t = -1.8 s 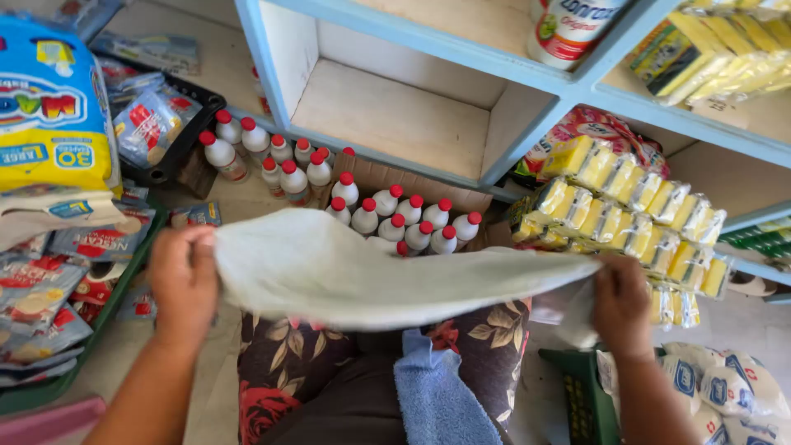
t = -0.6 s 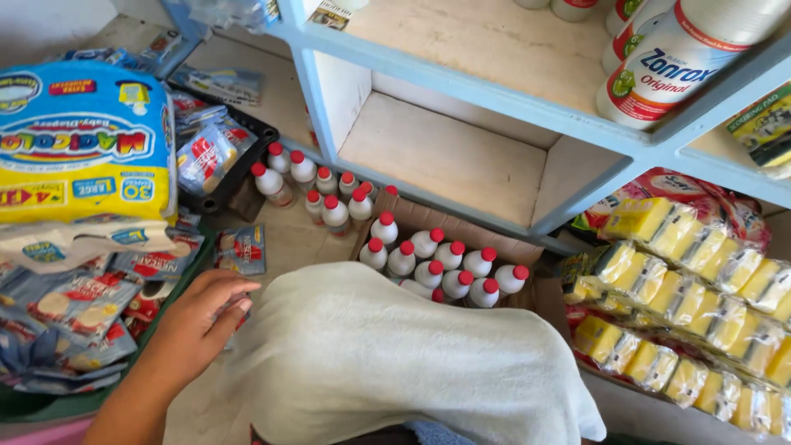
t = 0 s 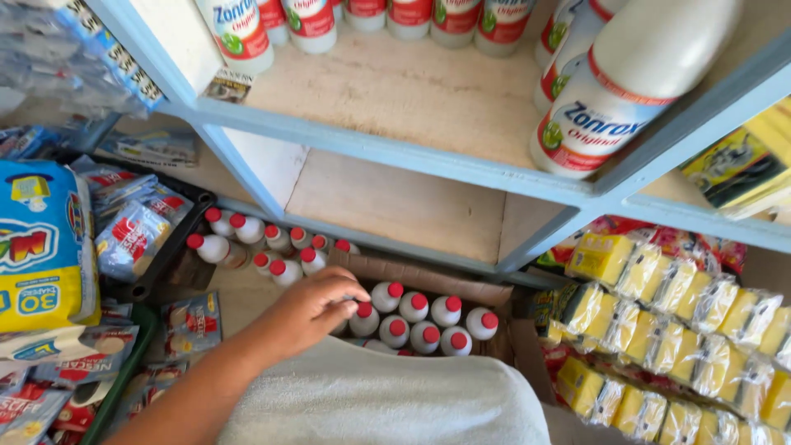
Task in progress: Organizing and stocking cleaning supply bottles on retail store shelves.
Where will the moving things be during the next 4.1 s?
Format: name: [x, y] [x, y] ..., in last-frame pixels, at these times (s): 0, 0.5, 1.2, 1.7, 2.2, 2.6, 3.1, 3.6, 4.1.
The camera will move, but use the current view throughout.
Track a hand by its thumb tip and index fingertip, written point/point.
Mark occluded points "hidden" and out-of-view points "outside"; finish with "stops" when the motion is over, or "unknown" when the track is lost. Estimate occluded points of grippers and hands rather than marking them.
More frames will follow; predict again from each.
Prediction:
white Zonrox bottle with red cap: hidden hidden [554, 381] [391, 198] [323, 124] [335, 90] [271, 35] outside outside
left hand: [354, 310]/[364, 300] [343, 331]/[350, 324] [355, 333]/[367, 319] [378, 270]/[373, 225] [368, 189]/[332, 133] [371, 172]/[334, 115] [301, 119]/[272, 76] [296, 128]/[290, 87] [298, 124]/[289, 76]

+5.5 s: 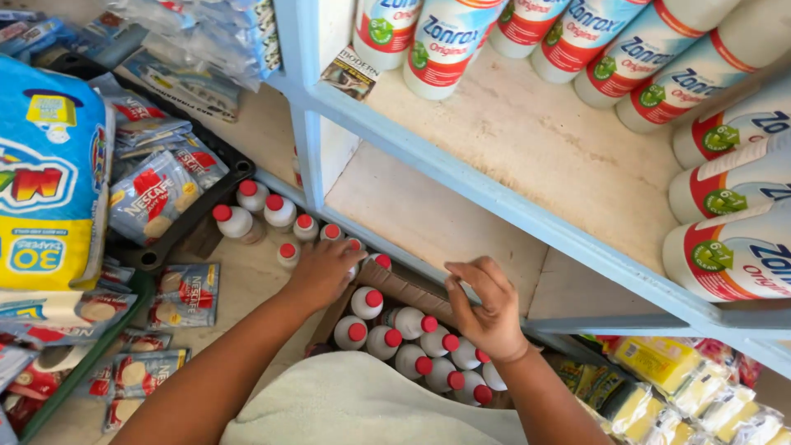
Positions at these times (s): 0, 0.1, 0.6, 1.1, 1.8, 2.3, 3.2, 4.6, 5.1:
white Zonrox bottle with red cap: [381, 265] [381, 265] [383, 279] [384, 293] [465, 340] [504, 142] [333, 22] [345, 20] [344, 12]
left hand: [346, 276]/[361, 254] [362, 270]/[376, 257] [385, 275]/[381, 271] [386, 293]/[384, 288] [481, 322]/[492, 278] [462, 238]/[445, 164] [350, 177]/[311, 112] [338, 191]/[335, 155] [342, 195]/[340, 166]
right hand: [456, 281]/[454, 268] [466, 288]/[466, 274] [462, 292]/[459, 280] [454, 322]/[454, 306] [428, 346]/[447, 295] [450, 199]/[482, 169] [316, 91]/[352, 73] [326, 98]/[389, 28] [321, 99]/[386, 28]

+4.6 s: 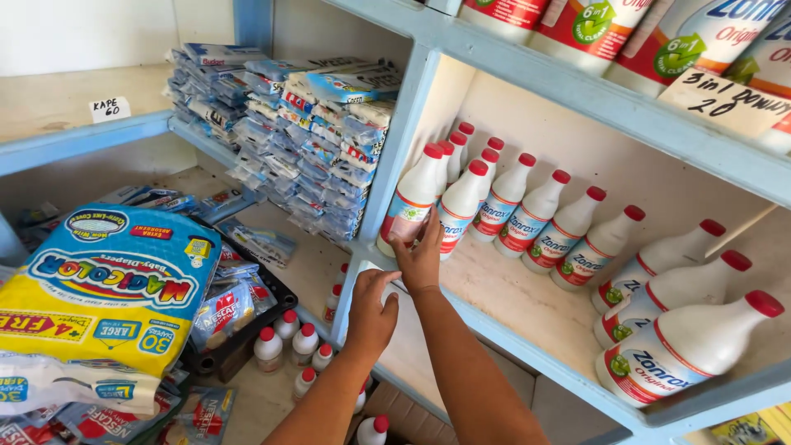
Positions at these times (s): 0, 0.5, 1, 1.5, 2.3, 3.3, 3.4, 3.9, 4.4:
white Zonrox bottle with red cap: [328, 393] [328, 393] [328, 393] [328, 393] [336, 410] [517, 417] [518, 391] [507, 299] [508, 289]
left hand: [393, 297]/[397, 272] [396, 300]/[399, 279] [379, 307]/[383, 288] [332, 408]/[343, 376] [347, 409]/[337, 383] outside/[485, 398] outside/[489, 380] [481, 361]/[466, 306] [473, 349]/[468, 300]
right hand: [390, 240]/[434, 207] [390, 240]/[433, 207] [409, 292]/[440, 257] [467, 427]/[469, 407] outside [503, 444]/[519, 392] [496, 427]/[519, 379] [478, 327]/[505, 293] [478, 329]/[493, 296]

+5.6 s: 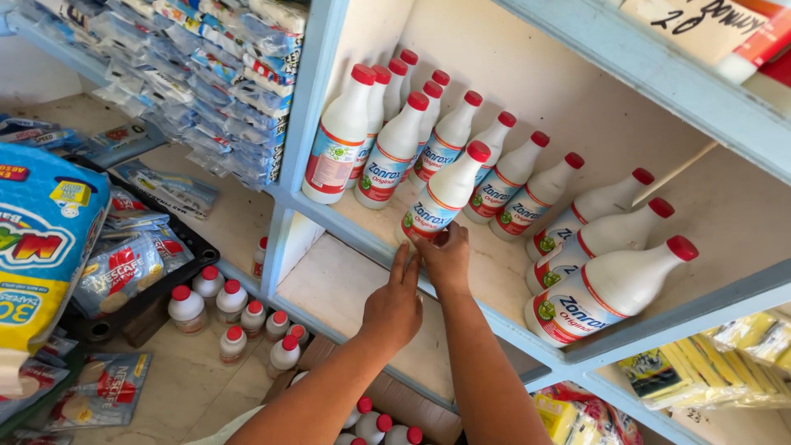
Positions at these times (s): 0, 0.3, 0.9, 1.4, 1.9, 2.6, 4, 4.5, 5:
white Zonrox bottle with red cap: [444, 195] [447, 176] [451, 151] [456, 148] [448, 159] stops
white Zonrox bottle with red cap: [284, 354] [284, 354] [284, 354] [284, 354] [289, 350] [296, 345] [213, 442] [214, 435] [218, 428]
small white bottle with red cap: [297, 335] [297, 335] [297, 335] [297, 335] [297, 335] [297, 335] [306, 330] [281, 328] [275, 339]
left hand: [417, 302]/[414, 254] [418, 305]/[424, 260] [411, 306]/[432, 259] [407, 296]/[425, 257] [380, 291]/[397, 269] [299, 340]/[317, 319] [207, 440]/[209, 424] [212, 441]/[214, 425] [202, 442]/[205, 413]
right hand: [413, 237]/[436, 225] [419, 216]/[443, 204] [423, 191]/[448, 176] [431, 188]/[460, 174] [367, 342]/[369, 331] [376, 339]/[379, 329] [310, 326]/[303, 325] [289, 330]/[282, 324] [336, 371]/[325, 347]

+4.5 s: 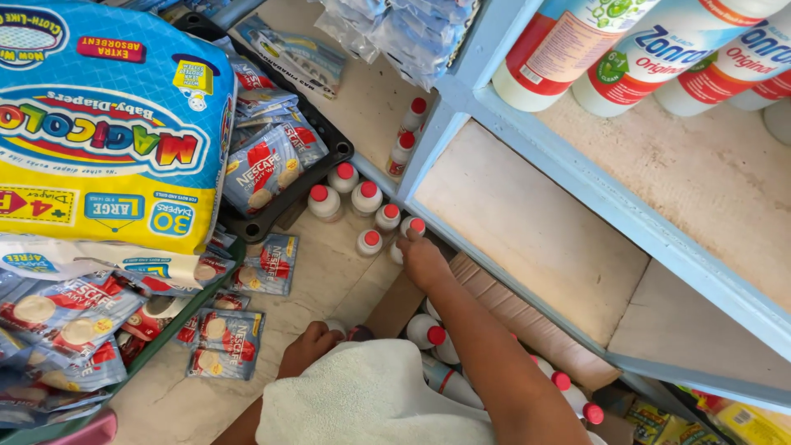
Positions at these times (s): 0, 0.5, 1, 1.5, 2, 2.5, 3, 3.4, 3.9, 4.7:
white Zonrox bottle with red cap: [334, 329] [333, 338] [331, 324] [599, 444] outside outside [678, 90] [687, 56] [665, 67] [646, 56]
small white bottle with red cap: [399, 251] [403, 273] stops
left hand: [339, 354]/[340, 339] [332, 358]/[333, 331] [339, 320]/[324, 297] [598, 418]/[581, 383] [688, 402]/[725, 337] [688, 267]/[701, 176] [605, 203]/[599, 114] [600, 203]/[615, 107] [576, 221]/[596, 134] [461, 247]/[474, 216]
right hand: [409, 256]/[401, 248] [470, 323]/[458, 295] [491, 358]/[487, 331] [518, 423]/[545, 364] [672, 389]/[736, 364] [686, 213]/[721, 195] [598, 151]/[632, 123] [585, 135]/[624, 97] [579, 148]/[610, 96] [572, 142]/[618, 101]

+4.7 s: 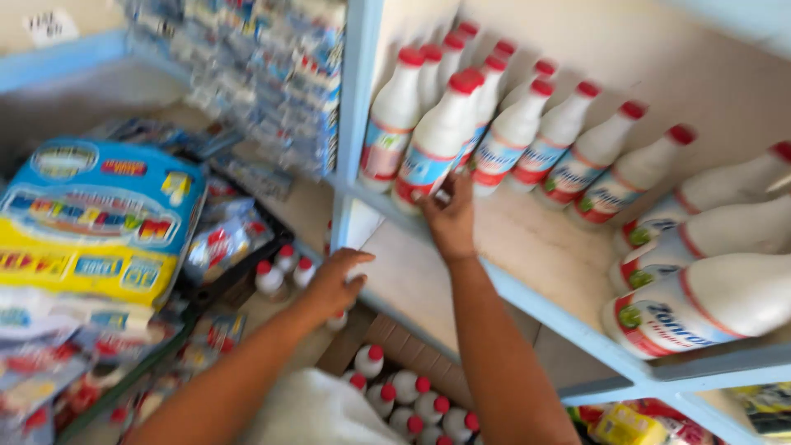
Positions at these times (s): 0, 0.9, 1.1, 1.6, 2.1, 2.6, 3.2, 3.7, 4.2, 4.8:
white Zonrox bottle with red cap: [438, 143] [430, 158] stops
white Zonrox bottle with red cap: [271, 279] [276, 279] [273, 280] [263, 325] [266, 340] [400, 373] [468, 386] [515, 280] [534, 208] [531, 179]
left hand: [361, 279]/[368, 253] [271, 292]/[267, 262] [271, 292]/[267, 263] [262, 334]/[259, 313] [271, 352]/[260, 332] [417, 360]/[402, 340] [462, 400]/[469, 355] [497, 344]/[490, 270] [512, 270]/[500, 203] [507, 246]/[504, 185]
right hand: [415, 195]/[441, 170] [438, 342]/[441, 326] [462, 375]/[464, 362] [451, 388]/[452, 368] outside/[428, 404] outside/[448, 382] [438, 439]/[482, 394] [498, 331]/[547, 281] [511, 246]/[546, 214] [508, 209]/[537, 190]

